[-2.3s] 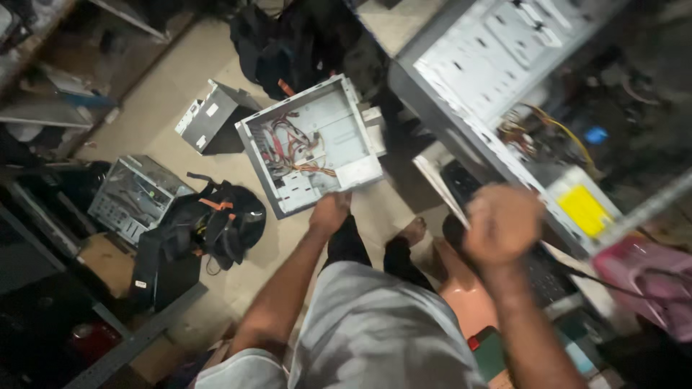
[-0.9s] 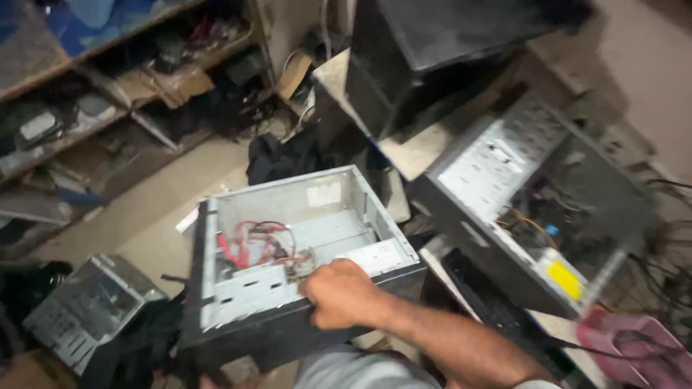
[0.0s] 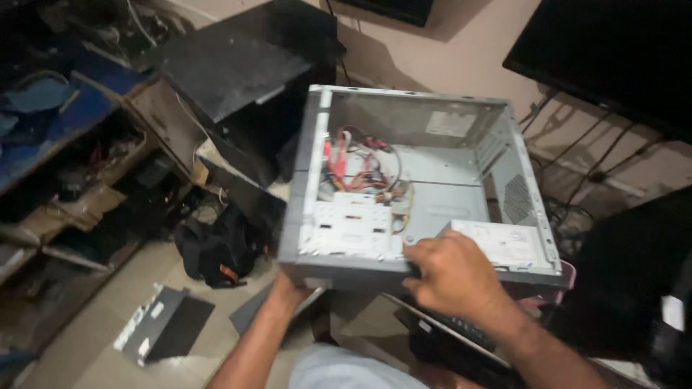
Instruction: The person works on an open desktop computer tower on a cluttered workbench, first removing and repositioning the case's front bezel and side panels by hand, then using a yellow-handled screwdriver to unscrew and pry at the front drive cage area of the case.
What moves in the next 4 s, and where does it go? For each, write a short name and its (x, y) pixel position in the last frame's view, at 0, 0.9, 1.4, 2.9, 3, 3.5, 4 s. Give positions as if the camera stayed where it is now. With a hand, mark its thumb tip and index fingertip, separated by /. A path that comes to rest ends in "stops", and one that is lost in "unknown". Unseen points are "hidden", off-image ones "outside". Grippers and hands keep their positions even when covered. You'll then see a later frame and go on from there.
open computer tower case: (422, 194) (415, 149) (420, 169) (421, 172) (421, 173) (420, 169) (419, 181)
black front bezel: (299, 178) (344, 111) (317, 174) (332, 132) (332, 132) (332, 134) (321, 165)
left hand: (301, 241)/(324, 236) (354, 145)/(347, 124) (360, 106)/(350, 98) (337, 177)/(316, 136) (331, 184)/(314, 148) (330, 183)/(322, 147) (362, 111)/(356, 92)
right hand: (409, 287)/(414, 266) (389, 206)/(400, 191) (380, 251)/(354, 206) (383, 244)/(389, 220) (382, 245)/(391, 223) (382, 247)/(394, 227) (385, 251)/(400, 232)

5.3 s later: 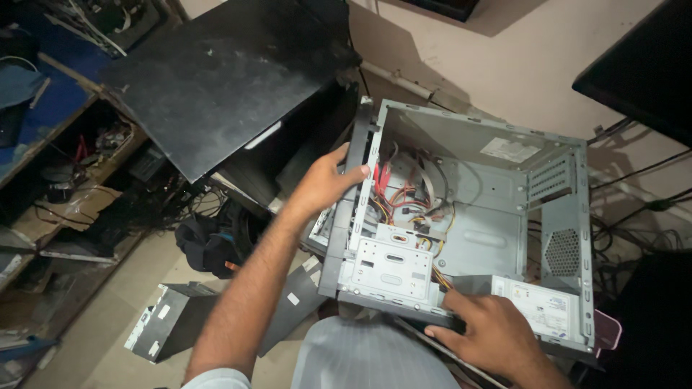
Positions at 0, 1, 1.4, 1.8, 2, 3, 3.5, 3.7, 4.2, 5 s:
open computer tower case: (467, 225) (480, 218) (478, 222) (468, 223) (469, 228) (478, 229) (479, 235) (476, 236) (481, 225) (476, 236)
black front bezel: (346, 205) (380, 214) (379, 218) (364, 209) (361, 209) (362, 215) (364, 221) (363, 220) (364, 207) (370, 222)
left hand: (368, 170)/(357, 144) (343, 263)/(356, 280) (348, 266)/(352, 282) (382, 245)/(352, 184) (377, 239)/(351, 181) (379, 247)/(354, 185) (384, 133)/(382, 118) (384, 130)/(385, 121) (384, 120)/(386, 114) (391, 126)/(391, 121)
right hand: (431, 334)/(446, 304) (440, 340)/(462, 309) (431, 330)/(460, 293) (438, 304)/(461, 302) (438, 302)/(461, 317) (449, 301)/(474, 330) (393, 383)/(397, 359) (361, 381)/(371, 331) (324, 379)/(373, 320) (346, 327)/(370, 329)

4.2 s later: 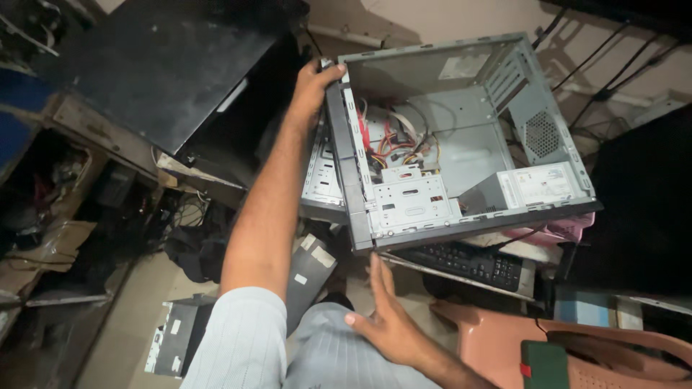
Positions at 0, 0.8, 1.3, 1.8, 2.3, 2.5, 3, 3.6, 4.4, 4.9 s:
open computer tower case: (454, 146) (452, 149) (449, 150) (447, 157) (449, 157) (447, 154) (443, 154) (452, 158) (426, 159) (433, 139)
black front bezel: (344, 160) (353, 168) (353, 165) (346, 167) (348, 165) (347, 162) (344, 159) (350, 167) (343, 194) (360, 191)
left hand: (341, 67)/(341, 63) (349, 71)/(348, 69) (351, 73)/(348, 74) (344, 71)/(343, 72) (319, 68)/(339, 77) (320, 68)/(342, 79) (316, 62)/(342, 68) (317, 69)/(342, 77) (284, 105)/(310, 110) (295, 117)/(313, 122)
right hand: (348, 317)/(379, 254) (356, 269)/(378, 263) (345, 243)/(380, 262) (349, 247)/(376, 263) (329, 267)/(376, 263) (326, 260)/(371, 256) (324, 269)/(370, 257) (329, 278)/(373, 261) (367, 272)/(408, 278) (381, 261)/(420, 267)

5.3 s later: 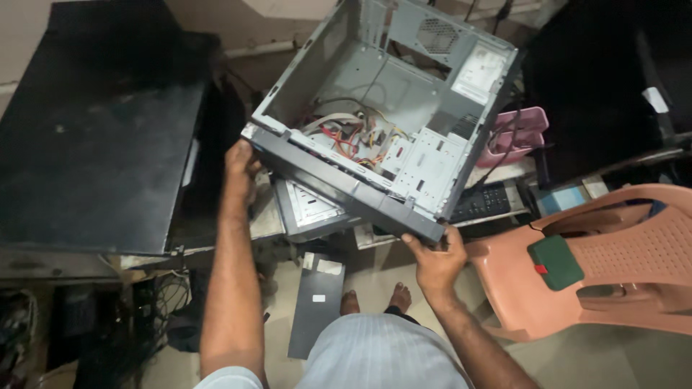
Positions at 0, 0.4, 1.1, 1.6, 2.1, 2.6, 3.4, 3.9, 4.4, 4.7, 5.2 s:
open computer tower case: (387, 113) (384, 114) (386, 117) (389, 112) (385, 113) (396, 96) (395, 88) (394, 96) (399, 93) stops
black front bezel: (341, 188) (336, 193) (342, 190) (343, 189) (325, 193) (327, 185) stops
left hand: (244, 142)/(258, 140) (239, 148)/(257, 136) (250, 155)/(244, 148) (362, 230)/(383, 225) (340, 223)/(367, 218) (429, 244)/(424, 230) (416, 242)/(409, 237) (359, 214)/(361, 213) stops
right hand: (407, 236)/(428, 227) (410, 240)/(425, 229) (412, 242)/(431, 237) (448, 202)/(455, 172) (434, 160)/(431, 135) (433, 155)/(445, 140) (432, 151)/(443, 137) (432, 149)/(442, 138) (440, 136)/(449, 125) (441, 138)/(448, 126) (434, 144)/(445, 131)

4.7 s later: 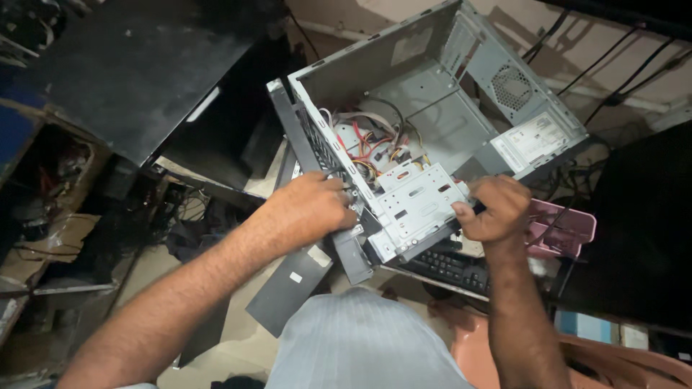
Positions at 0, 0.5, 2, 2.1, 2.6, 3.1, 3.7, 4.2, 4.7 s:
black front bezel: (319, 182) (317, 185) (323, 199) (328, 204) (330, 208) (318, 200) (315, 203) (324, 202) (325, 194)
left hand: (329, 223)/(334, 226) (330, 224)/(335, 227) (323, 200)/(329, 200) (327, 204)/(332, 204) (327, 209)/(333, 208) (318, 201)/(319, 201) (313, 207)/(316, 209) (315, 207)/(328, 196) (307, 203)/(293, 173)
right hand: (450, 198)/(469, 190) (443, 201)/(464, 194) (470, 185)/(484, 185) (481, 179)/(492, 183) (481, 183)/(495, 186) (463, 186)/(482, 190) (466, 181)/(485, 188) (419, 216)/(425, 210) (346, 275)/(360, 222)

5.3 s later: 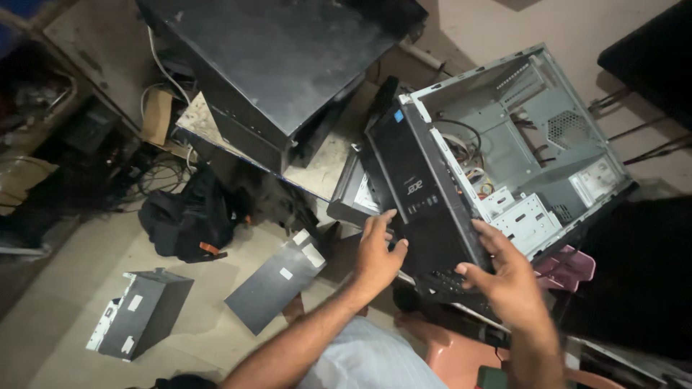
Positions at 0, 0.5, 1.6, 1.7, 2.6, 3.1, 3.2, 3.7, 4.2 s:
black front bezel: (424, 200) (427, 200) (407, 208) (400, 209) (362, 210) (352, 209) (354, 208) (363, 207) (371, 210)
left hand: (404, 243)/(393, 210) (394, 249)/(379, 215) (372, 223)/(380, 228) (365, 219)/(368, 227) (356, 215)/(373, 220) (353, 219)/(367, 226) (358, 220)/(371, 226) (372, 215)/(365, 202) (428, 221)/(396, 167)
right hand: (460, 269)/(470, 224) (477, 270)/(482, 226) (454, 299)/(466, 247) (456, 316)/(462, 256) (389, 286)/(387, 232) (373, 250)/(367, 223) (370, 244)/(362, 222) (371, 243)/(376, 216) (372, 230)/(361, 231)

